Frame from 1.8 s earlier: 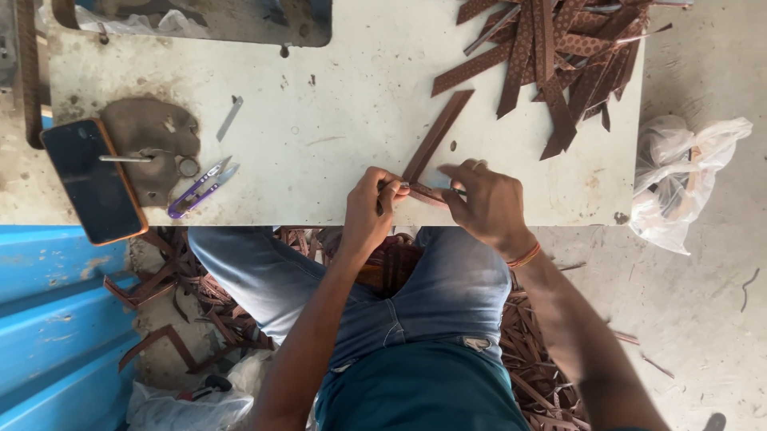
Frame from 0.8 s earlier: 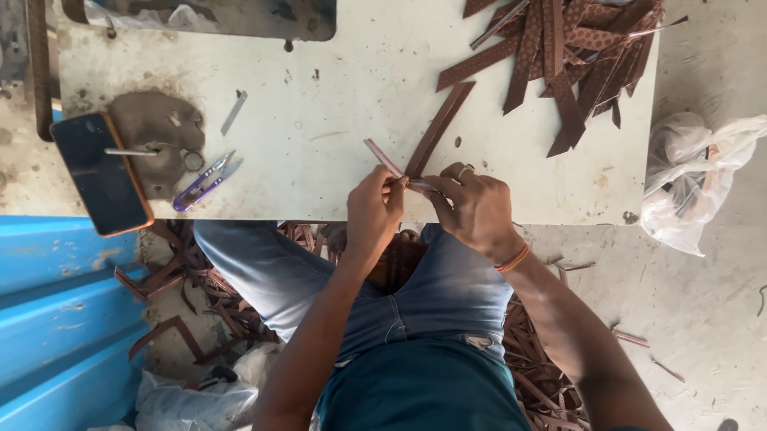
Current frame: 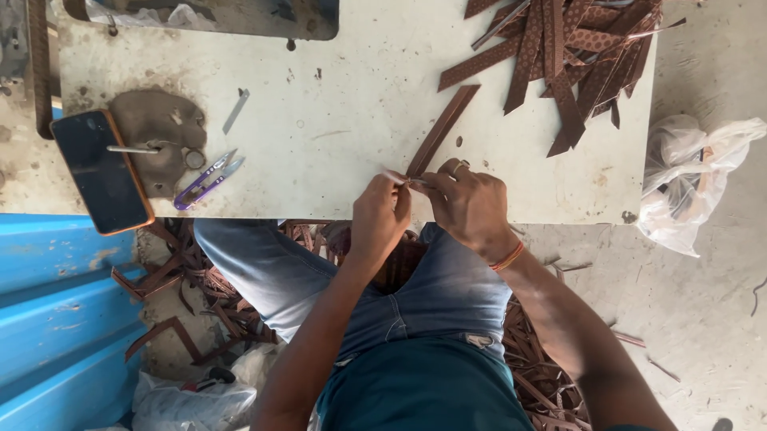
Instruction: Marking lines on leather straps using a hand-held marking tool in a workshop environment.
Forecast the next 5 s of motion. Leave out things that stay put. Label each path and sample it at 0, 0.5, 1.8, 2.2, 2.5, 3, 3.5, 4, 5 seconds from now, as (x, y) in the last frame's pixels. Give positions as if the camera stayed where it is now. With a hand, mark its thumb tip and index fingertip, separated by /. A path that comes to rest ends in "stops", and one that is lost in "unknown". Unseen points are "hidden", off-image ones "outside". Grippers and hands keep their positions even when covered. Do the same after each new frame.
green-handled thread snips: (419, 183) (421, 188) (409, 223) (463, 115) (568, 51) (554, 187) (482, 212) (436, 175) (449, 195)
V-shaped brown leather strap: (429, 148) (426, 150) (394, 185) (184, 327) hidden hidden hidden hidden hidden
V-shaped brown leather strap: hidden hidden hidden hidden (623, 42) (465, 194) (406, 160) (404, 151) (427, 157)
left hand: (406, 187)/(402, 176) (401, 184)/(396, 180) (370, 260)/(375, 255) (354, 237)/(345, 232) (384, 243)/(380, 239) (441, 244)/(431, 207) (402, 180)/(391, 171) (394, 196)/(386, 185) (408, 183)/(405, 180)
right hand: (422, 184)/(425, 180) (422, 189)/(423, 184) (399, 232)/(396, 215) (464, 125)/(468, 111) (570, 55)/(573, 45) (556, 170)/(554, 166) (477, 206)/(473, 194) (437, 175)/(439, 158) (439, 197)/(441, 181)

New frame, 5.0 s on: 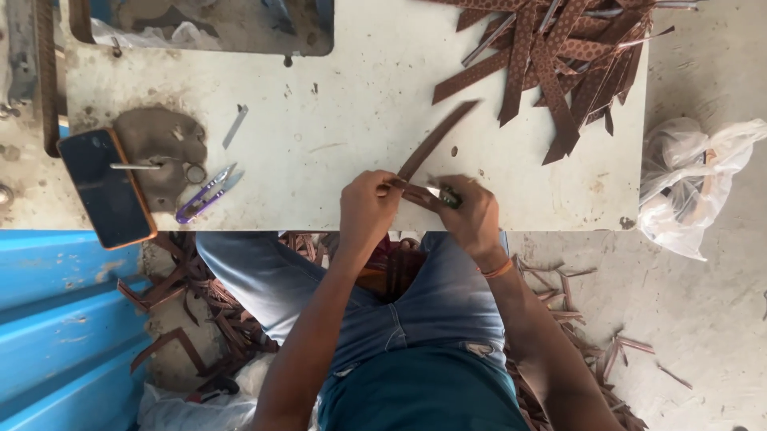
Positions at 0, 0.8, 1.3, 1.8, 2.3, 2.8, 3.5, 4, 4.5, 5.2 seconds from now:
green-handled thread snips: (442, 195) (416, 189) (419, 189) (412, 185) (412, 186) (424, 196) (424, 199) (427, 199) (408, 190) (414, 192)
left hand: (401, 184)/(398, 182) (403, 183)/(399, 184) (397, 181)/(396, 184) (400, 182)/(395, 185) (397, 181)/(394, 184) (393, 182)/(393, 184) (394, 193)/(393, 182) (388, 182)/(389, 182) (389, 182)/(388, 185) (380, 180)/(383, 183)
right hand: (433, 198)/(434, 181) (430, 187)/(419, 182) (422, 191)/(423, 185) (421, 184)/(426, 188) (415, 192)/(418, 185) (417, 197)/(423, 185) (422, 201)/(432, 185) (416, 201)/(427, 180) (406, 195)/(410, 189) (408, 197)/(412, 185)

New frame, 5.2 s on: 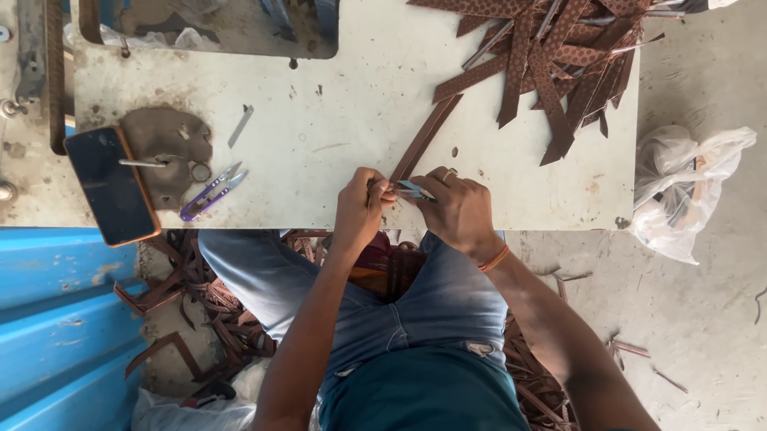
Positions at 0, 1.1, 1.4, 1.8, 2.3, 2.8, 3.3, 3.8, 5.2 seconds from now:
green-handled thread snips: (416, 190) (405, 191) (407, 192) (422, 211) (311, 316) (520, 100) (437, 233) (432, 183) (416, 189)
V-shaped brown leather strap: (413, 156) (417, 160) (418, 158) (429, 161) (284, 298) hidden hidden hidden hidden
V-shaped brown leather strap: hidden hidden hidden hidden hidden (520, 33) (366, 188) (383, 168) (408, 152)
left hand: (383, 180)/(385, 183) (380, 182)/(383, 185) (377, 184)/(382, 185) (377, 196)/(380, 194) (371, 244)/(364, 247) (377, 243)/(374, 241) (384, 233)/(384, 240) (386, 199)/(384, 189) (395, 183)/(388, 183)
right hand: (410, 196)/(415, 183) (403, 200)/(409, 188) (407, 198)/(414, 187) (411, 215)/(433, 191) (323, 293)/(309, 277) (504, 105)/(523, 92) (440, 231)/(427, 209) (434, 188)/(433, 165) (422, 193)/(420, 184)

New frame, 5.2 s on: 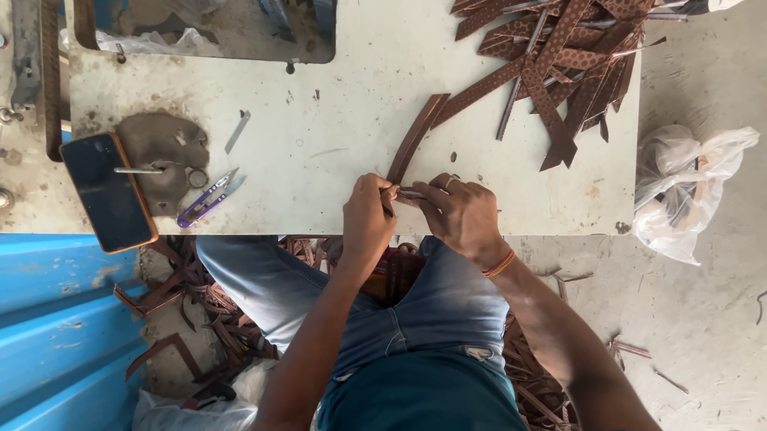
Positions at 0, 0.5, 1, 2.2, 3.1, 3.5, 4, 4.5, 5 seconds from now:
green-handled thread snips: (413, 193) (410, 189) (408, 193) (427, 199) (405, 194) (415, 193) (428, 198) (403, 193) (395, 191)
right hand: (420, 197)/(418, 188) (424, 187)/(414, 185) (419, 196)/(419, 193) (421, 202)/(422, 185) (420, 197)/(409, 188) (417, 197)/(418, 186) (418, 205)/(424, 186) (412, 196)/(410, 188) (399, 191)/(404, 191)

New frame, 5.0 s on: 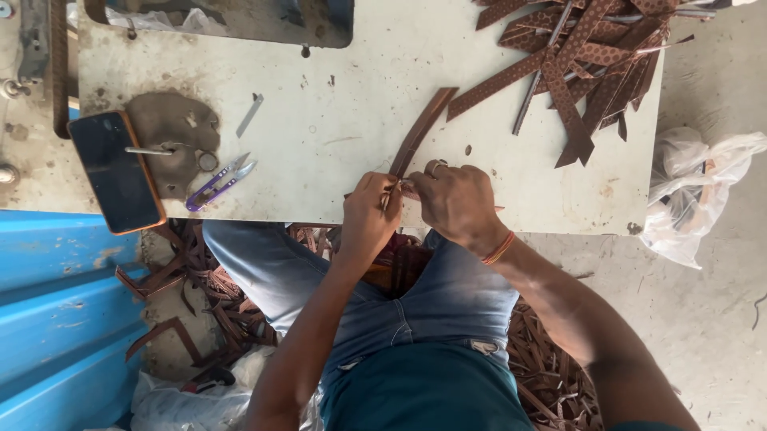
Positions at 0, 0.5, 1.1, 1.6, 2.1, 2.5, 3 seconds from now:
green-handled thread snips: (407, 183) (422, 188) (409, 187) (417, 190) (431, 192) (436, 190) (418, 186)
right hand: (412, 184)/(416, 184) (426, 194)/(426, 183) (423, 193)/(415, 185) (428, 195)/(427, 189) (425, 195)/(430, 177) (431, 194)/(438, 172) (425, 191)/(425, 182)

